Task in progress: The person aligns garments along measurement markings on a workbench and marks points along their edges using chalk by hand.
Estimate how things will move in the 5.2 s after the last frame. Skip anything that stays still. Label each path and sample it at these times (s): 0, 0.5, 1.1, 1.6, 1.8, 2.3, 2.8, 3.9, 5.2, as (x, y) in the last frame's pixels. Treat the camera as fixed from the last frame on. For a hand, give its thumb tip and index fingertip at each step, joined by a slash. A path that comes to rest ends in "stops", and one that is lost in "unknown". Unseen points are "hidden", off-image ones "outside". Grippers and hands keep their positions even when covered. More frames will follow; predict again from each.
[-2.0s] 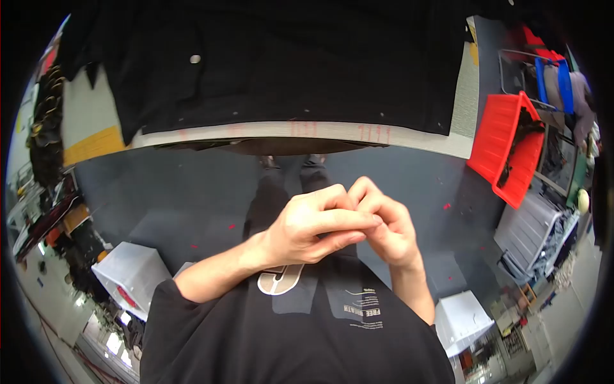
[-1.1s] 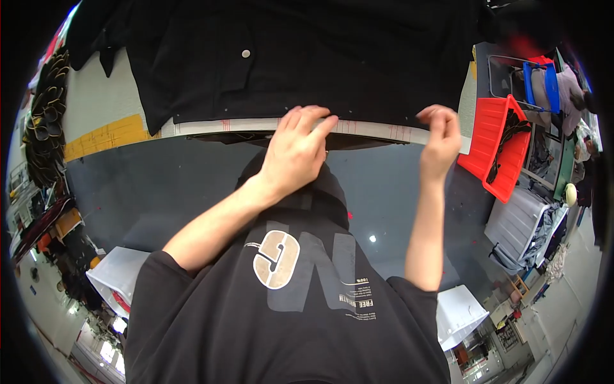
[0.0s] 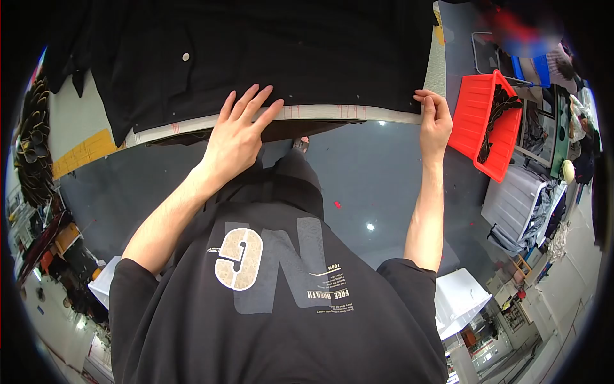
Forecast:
black jacket with orange lining: (269, 53) (269, 53) (269, 53) (269, 53) (247, 25) (259, 13) (270, 8) hidden outside
left hand: (250, 131)/(279, 100) (250, 129)/(281, 100) (230, 117)/(248, 90) (107, 81)/(115, 80) (99, 77)/(111, 72) (86, 70)/(100, 70) (97, 65)/(104, 61) unknown
right hand: (428, 97)/(420, 95) (429, 98)/(422, 95) (430, 101)/(422, 98) (435, 89)/(425, 88) (432, 82)/(419, 80) (331, 82)/(323, 89) (372, 90)/(358, 95) (473, 38)/(454, 35) (478, 42)/(464, 43)

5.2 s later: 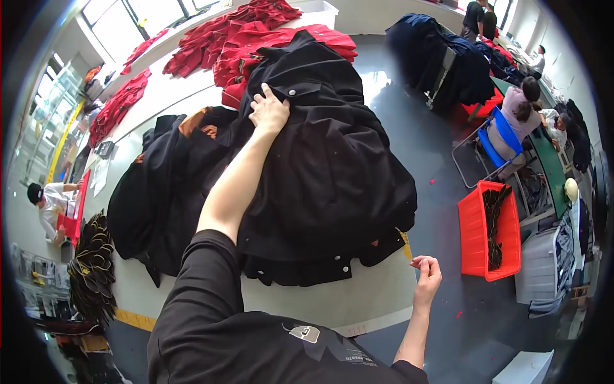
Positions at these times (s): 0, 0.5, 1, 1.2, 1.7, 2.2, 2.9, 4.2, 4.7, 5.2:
black jacket with orange lining: (321, 163) (313, 151) (318, 150) (312, 152) (281, 157) stops
black jacket with orange lining: (158, 197) (158, 197) (158, 197) (158, 197) (158, 197) (158, 197) (159, 213) (188, 275) (170, 320) (196, 302)
left hand: (287, 101)/(262, 86) (241, 87)/(237, 91) (283, 102)/(276, 92) (265, 111)/(257, 100) (333, 292)/(341, 278) (247, 303)/(243, 293) (173, 213)/(167, 208) (163, 277)/(166, 274) (137, 310)/(141, 303) (169, 326)/(176, 321)
right hand: (426, 258)/(418, 263) (425, 263)/(417, 268) (422, 263)/(416, 266) (427, 278)/(420, 280) (340, 287)/(325, 278) (254, 297)/(246, 298) (240, 312)/(236, 310) (261, 290)/(256, 288) (145, 282)/(144, 276) (282, 306)/(277, 308)

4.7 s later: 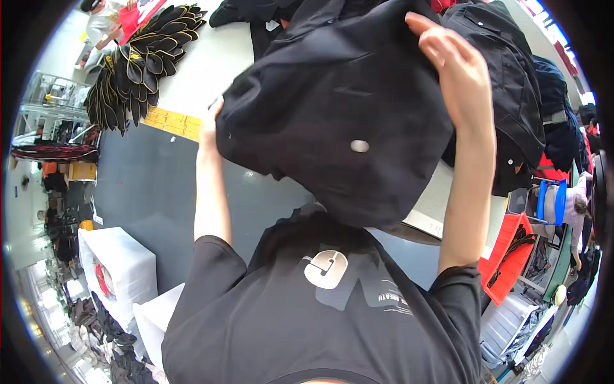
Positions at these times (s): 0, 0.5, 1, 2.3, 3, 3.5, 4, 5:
black jacket with orange lining: (336, 115) (338, 122) (379, 141) (421, 129) (426, 166) (425, 179) (432, 177) (429, 173)
left hand: (219, 99)/(227, 95) (247, 142)/(254, 141) (222, 82)/(234, 78) (449, 147)/(445, 146) (403, 135)/(394, 131) (505, 112)/(500, 95) (505, 94)/(502, 95) (516, 94)/(514, 96)
right hand: (445, 47)/(436, 41) (434, 179)/(428, 178) (542, 233)/(532, 217) (473, 232)/(468, 234) (475, 235)/(469, 236) (454, 245)/(449, 245) (456, 255)/(450, 255) (454, 257)/(448, 258)

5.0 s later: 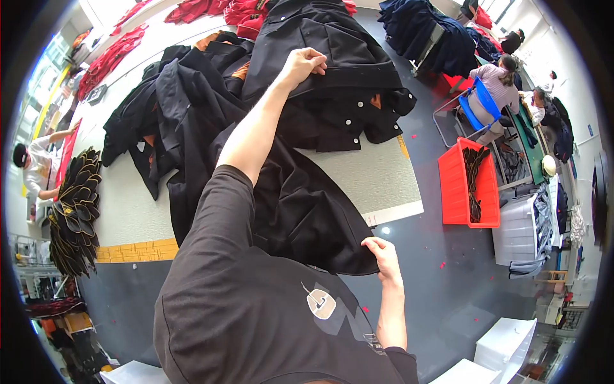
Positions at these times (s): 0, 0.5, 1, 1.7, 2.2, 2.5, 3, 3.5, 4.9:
black jacket with orange lining: (283, 192) (279, 195) (283, 194) (296, 241) (185, 94) (258, 125) (270, 186) (275, 182) (270, 190)
left hand: (325, 57)/(326, 60) (199, 61)/(206, 54) (218, 243)/(212, 249) (123, 239)/(114, 207) unknown
right hand: (366, 241)/(363, 245) (375, 232)/(373, 234) (437, 169)/(427, 171) (509, 230)/(505, 223) unknown

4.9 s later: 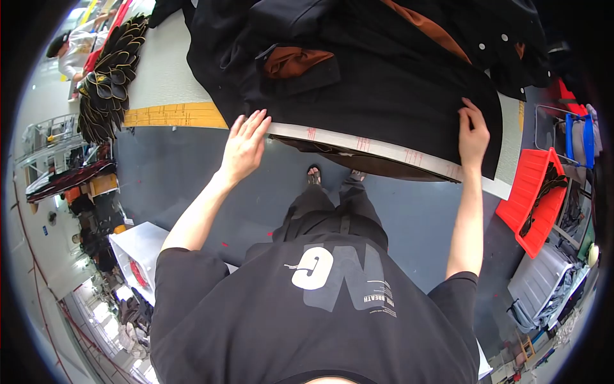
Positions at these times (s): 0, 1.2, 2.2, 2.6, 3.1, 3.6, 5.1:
black jacket with orange lining: (350, 77) (353, 101) (346, 89) stops
small white chalk piece: hidden hidden (285, 138) (286, 139) hidden hidden (273, 123)
left hand: (260, 139)/(270, 119) (246, 119)/(265, 115) (251, 121)/(265, 118) stops
right hand: (464, 111)/(463, 108) (507, 127)/(509, 119) (287, 139)/(288, 138) (288, 139)/(288, 138) (308, 136)/(310, 132) (501, 141)/(503, 133) (278, 124)/(271, 119)

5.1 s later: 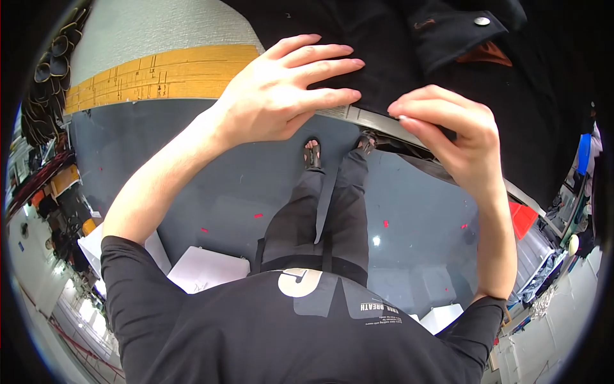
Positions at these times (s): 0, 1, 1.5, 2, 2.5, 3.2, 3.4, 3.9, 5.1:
small white chalk piece: (401, 118) (368, 96) (366, 97) (370, 90) (476, 137) (467, 140) (466, 139) (448, 130) (470, 134)
left hand: (315, 97)/(355, 94) (330, 90)/(357, 97) (337, 100)/(360, 99) (338, 96)/(359, 99) (336, 89)/(360, 108) (371, 118)/(412, 115) (395, 154)/(436, 132) (388, 151)/(431, 128) (390, 153)/(431, 130)
right hand: (410, 122)/(400, 110) (376, 96)/(377, 94) (376, 111)/(384, 103) (379, 106)/(387, 102) (479, 139)/(472, 140) (471, 143)/(465, 141) (473, 142)/(464, 142) (454, 132)/(456, 132) (478, 140)/(479, 138)

